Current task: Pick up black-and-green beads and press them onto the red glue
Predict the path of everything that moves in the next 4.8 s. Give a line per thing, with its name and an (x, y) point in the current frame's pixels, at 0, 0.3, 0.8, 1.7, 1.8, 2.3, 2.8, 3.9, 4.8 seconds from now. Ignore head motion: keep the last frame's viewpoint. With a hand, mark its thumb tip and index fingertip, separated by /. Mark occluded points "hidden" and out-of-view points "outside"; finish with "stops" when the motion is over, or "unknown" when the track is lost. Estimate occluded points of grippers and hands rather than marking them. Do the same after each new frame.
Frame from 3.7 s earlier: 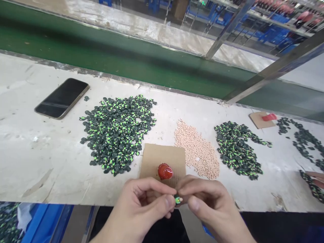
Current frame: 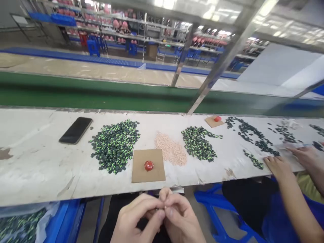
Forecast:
black-and-green bead: hidden hidden hidden (142, 173) (139, 170) (139, 171) (138, 171) (151, 179) hidden
tiny pink piece: hidden (154, 198) (146, 181) (158, 170) (158, 167) (155, 168) (157, 167) hidden hidden
left hand: (161, 210)/(166, 213) (151, 199)/(156, 201) (140, 183)/(144, 185) (143, 173)/(145, 171) (140, 173)/(143, 169) (138, 173)/(142, 169) (137, 172)/(142, 168) (152, 177)/(152, 177) (128, 156)/(129, 156)
right hand: (168, 213)/(167, 209) (157, 199)/(158, 198) (146, 184)/(142, 179) (160, 171)/(156, 171) (161, 168)/(157, 168) (159, 168)/(153, 168) (160, 167)/(157, 168) (154, 179)/(150, 180) (191, 146)/(190, 144)

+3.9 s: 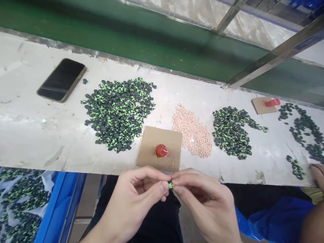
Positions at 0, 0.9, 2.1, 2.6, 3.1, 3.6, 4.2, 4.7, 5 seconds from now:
black-and-green bead: hidden hidden (131, 130) (141, 138) hidden hidden hidden (149, 155) (149, 155)
tiny pink piece: hidden hidden hidden hidden (203, 172) (184, 169) (173, 169) (169, 155) (168, 155)
left hand: (172, 183)/(173, 184) (134, 135)/(135, 131) (134, 127)/(134, 130) (144, 135)/(141, 139) (195, 168)/(205, 174) (177, 169)/(183, 180) (167, 167)/(171, 173) (148, 157)/(153, 154) (149, 157)/(152, 154)
right hand: (173, 183)/(170, 191) (226, 134)/(223, 130) (199, 138)/(194, 136) (202, 137)/(198, 138) (208, 170)/(205, 152) (182, 167)/(187, 164) (174, 165)/(173, 172) (172, 155)/(168, 158) (171, 155)/(167, 157)

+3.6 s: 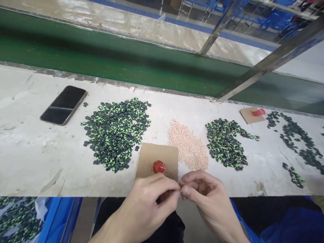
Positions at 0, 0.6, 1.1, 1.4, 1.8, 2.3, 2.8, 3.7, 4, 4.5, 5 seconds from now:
black-and-green bead: hidden hidden (147, 173) (147, 173) (160, 181) (171, 190) (171, 192) hidden hidden hidden hidden
black-and-green bead: hidden hidden hidden hidden hidden hidden hidden hidden hidden (137, 149) (166, 178)
tiny pink piece: (180, 189) (170, 189) (167, 172) (166, 172) (175, 182) (177, 189) (174, 192) hidden hidden hidden hidden
left hand: (174, 189)/(181, 200) (164, 187)/(169, 193) (146, 176)/(151, 172) (147, 176)/(150, 172) (158, 183)/(162, 174) (169, 190)/(172, 187) (168, 194)/(173, 192) (140, 151)/(138, 148) (139, 147)/(137, 146) (142, 143)/(139, 147) (168, 177)/(177, 177)
right hand: (178, 187)/(183, 184) (172, 184)/(170, 192) (170, 172)/(166, 175) (169, 172)/(165, 175) (175, 178)/(174, 184) (177, 188)/(178, 190) (171, 188)/(172, 193) (226, 150)/(221, 149) (204, 154)/(202, 148) (194, 152)/(190, 154) (193, 171)/(190, 176)

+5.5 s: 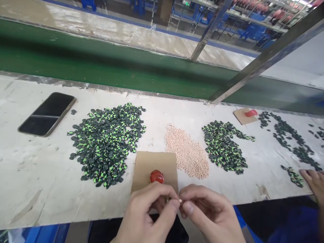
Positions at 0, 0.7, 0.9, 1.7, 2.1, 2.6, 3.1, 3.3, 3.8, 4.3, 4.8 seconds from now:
black-and-green bead: (168, 200) (146, 190) (142, 185) (164, 197) (166, 202) (167, 206) hidden hidden hidden hidden hidden
tiny pink piece: (180, 200) (170, 184) (165, 183) (174, 197) (172, 201) (169, 205) hidden hidden hidden hidden hidden
tiny pink piece: hidden hidden hidden hidden hidden hidden hidden hidden hidden (197, 171) (176, 206)
left hand: (173, 198)/(177, 210) (148, 191)/(149, 193) (141, 187)/(146, 186) (162, 196)/(166, 196) (165, 199)/(169, 199) (163, 201)/(166, 204) (127, 139)/(133, 133) (127, 137)/(131, 141) (125, 135)/(127, 132) (145, 168)/(148, 171) (170, 201)/(176, 214)
right hand: (181, 200)/(181, 202) (172, 186)/(169, 191) (169, 184)/(164, 188) (174, 196)/(172, 199) (172, 199)/(170, 204) (168, 203)/(166, 213) (226, 149)/(222, 152) (229, 147)/(222, 148) (187, 150)/(180, 152) (197, 169)/(191, 171) (176, 211)/(178, 209)

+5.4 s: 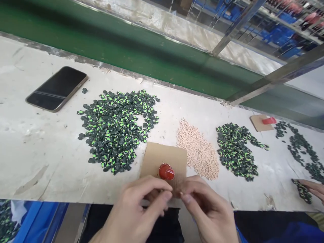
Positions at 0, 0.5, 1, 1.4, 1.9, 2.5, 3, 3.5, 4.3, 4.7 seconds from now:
black-and-green bead: hidden (149, 172) (173, 189) (182, 195) (182, 204) (210, 168) hidden hidden hidden hidden
tiny pink piece: (181, 194) (174, 178) (191, 189) (189, 195) (185, 203) hidden hidden hidden hidden hidden
tiny pink piece: hidden hidden hidden hidden hidden hidden hidden hidden (201, 195) (190, 196)
left hand: (165, 189)/(172, 197) (148, 174)/(154, 172) (170, 190)/(175, 186) (185, 195)/(184, 193) (184, 207)/(185, 206) (151, 161)/(156, 154) (128, 135)/(129, 139) (126, 138)/(129, 135) (178, 192)/(195, 196) (179, 191)/(187, 204)
right hand: (181, 191)/(180, 199) (177, 178)/(172, 183) (191, 187)/(190, 191) (190, 197)/(190, 199) (181, 203)/(182, 208) (212, 168)/(209, 168) (219, 154)/(214, 151) (202, 153)/(195, 153) (198, 196)/(200, 195) (186, 197)/(185, 197)

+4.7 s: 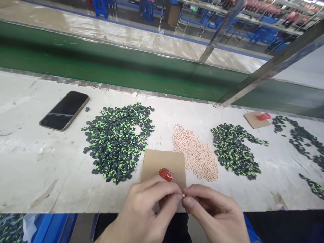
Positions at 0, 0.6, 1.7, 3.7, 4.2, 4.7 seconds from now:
black-and-green bead: hidden (157, 186) (175, 195) (169, 219) (224, 169) hidden
left hand: (174, 192)/(183, 203) (162, 188)/(167, 189) (178, 197)/(177, 195) (162, 219)/(169, 200) (147, 159)/(158, 154) (141, 146)/(141, 149)
right hand: (179, 197)/(180, 197) (181, 189)/(179, 195) (184, 197)/(185, 197) unknown

